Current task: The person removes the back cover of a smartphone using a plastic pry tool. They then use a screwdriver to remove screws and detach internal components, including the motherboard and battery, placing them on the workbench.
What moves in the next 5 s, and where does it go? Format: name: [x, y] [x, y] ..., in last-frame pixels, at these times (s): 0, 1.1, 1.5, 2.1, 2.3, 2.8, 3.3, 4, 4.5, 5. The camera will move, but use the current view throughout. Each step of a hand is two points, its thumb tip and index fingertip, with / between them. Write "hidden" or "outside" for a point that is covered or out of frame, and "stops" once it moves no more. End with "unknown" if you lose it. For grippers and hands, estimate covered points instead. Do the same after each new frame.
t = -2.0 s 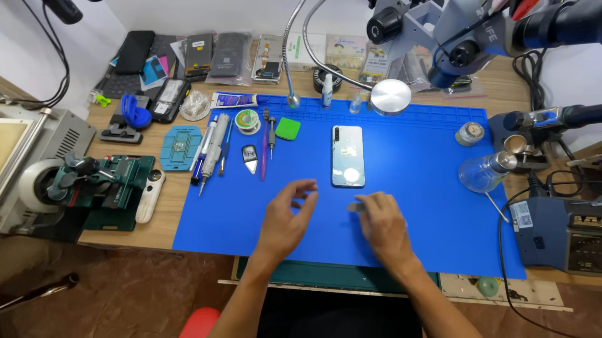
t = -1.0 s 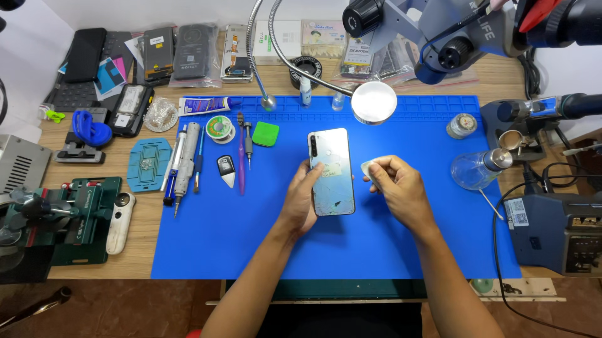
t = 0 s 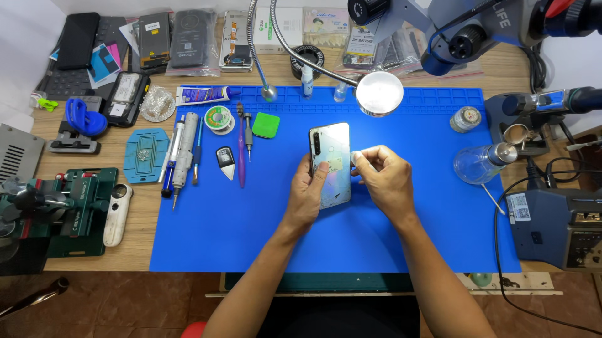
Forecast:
smartphone body: [330, 165] [333, 168] [328, 172] [324, 165] [321, 164] [329, 171] [342, 182] [345, 193] [342, 171] [313, 165]
iridescent phone back cover with black inside: [330, 165] [333, 168] [329, 173] [324, 166] [321, 164] [329, 171] [342, 183] [339, 169] [328, 165] [333, 162]
white plastic pry tool: [357, 159] [360, 163] [356, 167] [352, 180] [353, 192] [358, 186] [372, 178] [369, 154] [406, 147] [406, 147]
left hand: [327, 163]/[331, 147] [330, 165]/[338, 155] [325, 165]/[333, 153] [323, 159]/[322, 143] [316, 155]/[322, 143] [327, 164]/[330, 150] [341, 174]/[350, 162] [357, 192]/[330, 151] [327, 152]/[314, 138] [297, 156]/[299, 135]
right hand: [355, 155]/[355, 160] [356, 160]/[355, 162] [350, 166]/[350, 168] [350, 185]/[348, 184] [351, 190]/[345, 192] [354, 175]/[357, 177] [366, 151]/[365, 155] [368, 145]/[368, 146] [325, 195]/[347, 176] [337, 187]/[343, 174]

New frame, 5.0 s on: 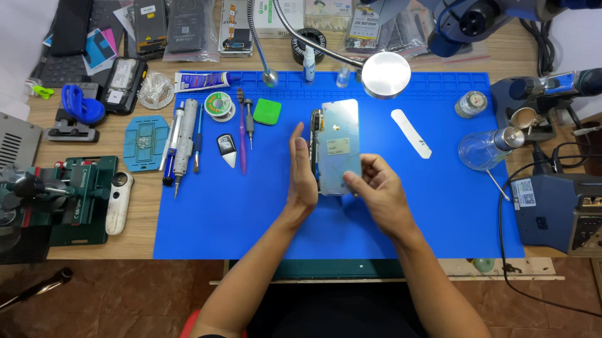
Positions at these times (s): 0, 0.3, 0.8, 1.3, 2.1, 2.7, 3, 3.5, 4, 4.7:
smartphone body: [318, 150] [322, 151] [332, 154] [334, 156] [340, 155] [329, 166] [327, 171] stops
iridescent phone back cover with black inside: [339, 147] [400, 135] [386, 136] stops
gray electric screwdriver: [185, 140] [185, 140] [185, 140] [185, 140] [185, 140] [185, 140] [185, 140] [186, 135] [273, 149] [379, 134]
left hand: [302, 141]/[303, 120] [312, 147]/[304, 129] [322, 154]/[312, 128] [329, 151]/[319, 123] [329, 151]/[322, 134] [247, 141]/[245, 135] [194, 142]/[182, 137] [195, 146]/[181, 136] [282, 158]/[272, 140] [339, 190]/[319, 133]
right hand: [342, 173]/[347, 160] [399, 155]/[406, 139] [362, 117]/[361, 151] [339, 125]/[357, 149] [334, 170]/[351, 130] [327, 185]/[350, 141] [329, 169]/[350, 137] [359, 145]/[369, 130] [348, 166]/[347, 163] [378, 139]/[381, 125]

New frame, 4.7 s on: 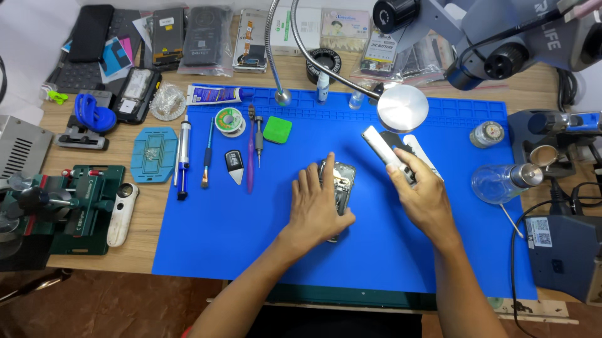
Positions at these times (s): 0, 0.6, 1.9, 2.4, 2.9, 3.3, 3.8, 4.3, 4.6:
smartphone body: [340, 195] [319, 204] [323, 189] [322, 192] [328, 186] [327, 184] [315, 184] [331, 175] [331, 176]
gray electric screwdriver: [392, 162] [387, 204] [370, 166] [367, 174] [370, 176] [391, 204] [336, 134] [347, 134] [347, 134]
small precision screwdriver: [259, 138] [259, 138] [259, 138] [259, 138] [259, 138] [259, 138] [259, 138] [259, 138] [287, 147]
left hand: [346, 214]/[329, 154] [289, 208]/[279, 185] [327, 208]/[324, 168] [327, 209]/[327, 172] [339, 198]/[334, 191] [346, 195]/[338, 194] [343, 191]/[334, 190] [337, 192]/[334, 186] [343, 191]/[337, 187]
right hand: [390, 165]/[393, 150] [381, 211]/[388, 196] [342, 175]/[350, 167] [339, 181]/[347, 177] [340, 183]/[348, 178] [360, 197]/[366, 191] [331, 139]/[332, 124] [256, 138]/[254, 129] [259, 142]/[263, 118]

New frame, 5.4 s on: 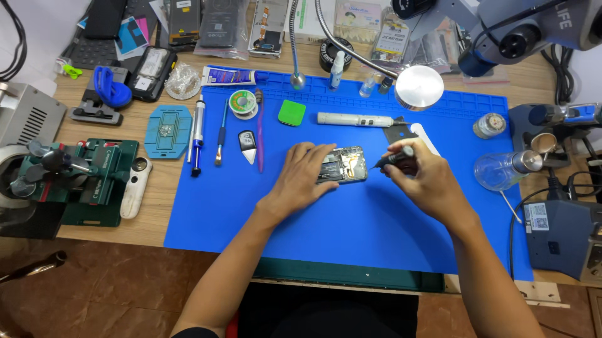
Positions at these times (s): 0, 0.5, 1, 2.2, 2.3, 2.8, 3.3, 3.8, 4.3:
small precision screwdriver: [393, 158] [368, 158] [366, 160] hidden hidden [387, 171] [373, 173] [372, 173] hidden
left hand: [334, 187]/[334, 145] [335, 184]/[333, 147] [335, 185]/[334, 150] [342, 182]/[332, 174] [346, 183]/[337, 176] [346, 175]/[337, 174] [327, 146]/[325, 148] [297, 137]/[302, 121] [292, 123]/[303, 115]
right hand: [389, 167]/[391, 150] [362, 172]/[360, 142] [361, 173]/[357, 144] [353, 187]/[349, 166] [354, 171]/[357, 161] [378, 170]/[387, 168] [371, 179]/[379, 172] [364, 184]/[368, 153] [368, 168]/[381, 162]

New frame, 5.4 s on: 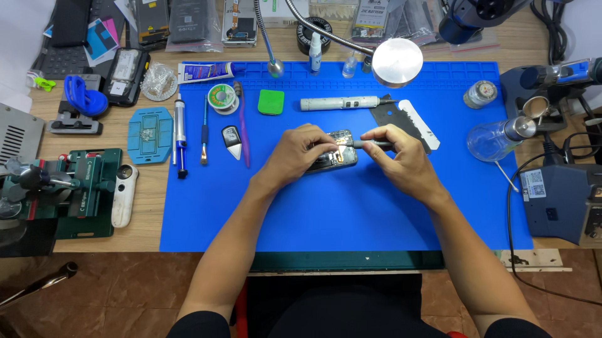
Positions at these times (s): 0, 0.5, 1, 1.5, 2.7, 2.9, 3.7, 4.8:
small precision screwdriver: [374, 145] [379, 149] hidden hidden [376, 143] [360, 145] [354, 153] [384, 142]
left hand: [337, 144]/[340, 145] [291, 125]/[296, 115] [344, 178]/[333, 130] [345, 180]/[338, 136] [298, 125]/[300, 121] [303, 125]/[307, 123] [289, 121]/[287, 120] [354, 165]/[348, 139]
right hand: [362, 145]/[362, 137] [370, 149]/[375, 147] [353, 145]/[364, 131] [360, 156]/[359, 139] [373, 140]/[376, 139] [365, 146]/[369, 144] [355, 136]/[360, 130] [376, 141]/[381, 137]

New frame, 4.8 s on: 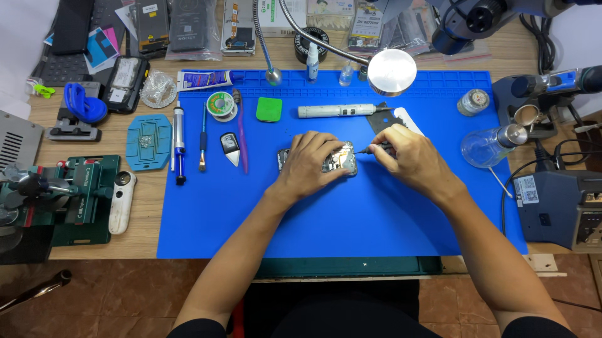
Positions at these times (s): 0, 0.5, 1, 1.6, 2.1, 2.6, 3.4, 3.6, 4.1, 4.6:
small precision screwdriver: [378, 149] [351, 160] [357, 153] [374, 142] [375, 151] [374, 152] [372, 156] [370, 158] [379, 156] [380, 157]
left hand: [350, 172]/[343, 146] [348, 175]/[341, 146] [350, 175]/[342, 146] [347, 169]/[342, 143] [301, 135]/[308, 132] [343, 160]/[343, 148] [289, 133]/[289, 125] [323, 151]/[328, 140] [339, 158]/[331, 158] [334, 149]/[331, 152]
right hand: [370, 149]/[375, 144] [357, 159]/[356, 138] [358, 154]/[365, 140] [372, 151]/[374, 140] [368, 151]/[370, 148] [367, 151]/[370, 148] [364, 156]/[365, 153] [359, 157]/[361, 152] [371, 156]/[372, 151] [375, 157]/[376, 154]

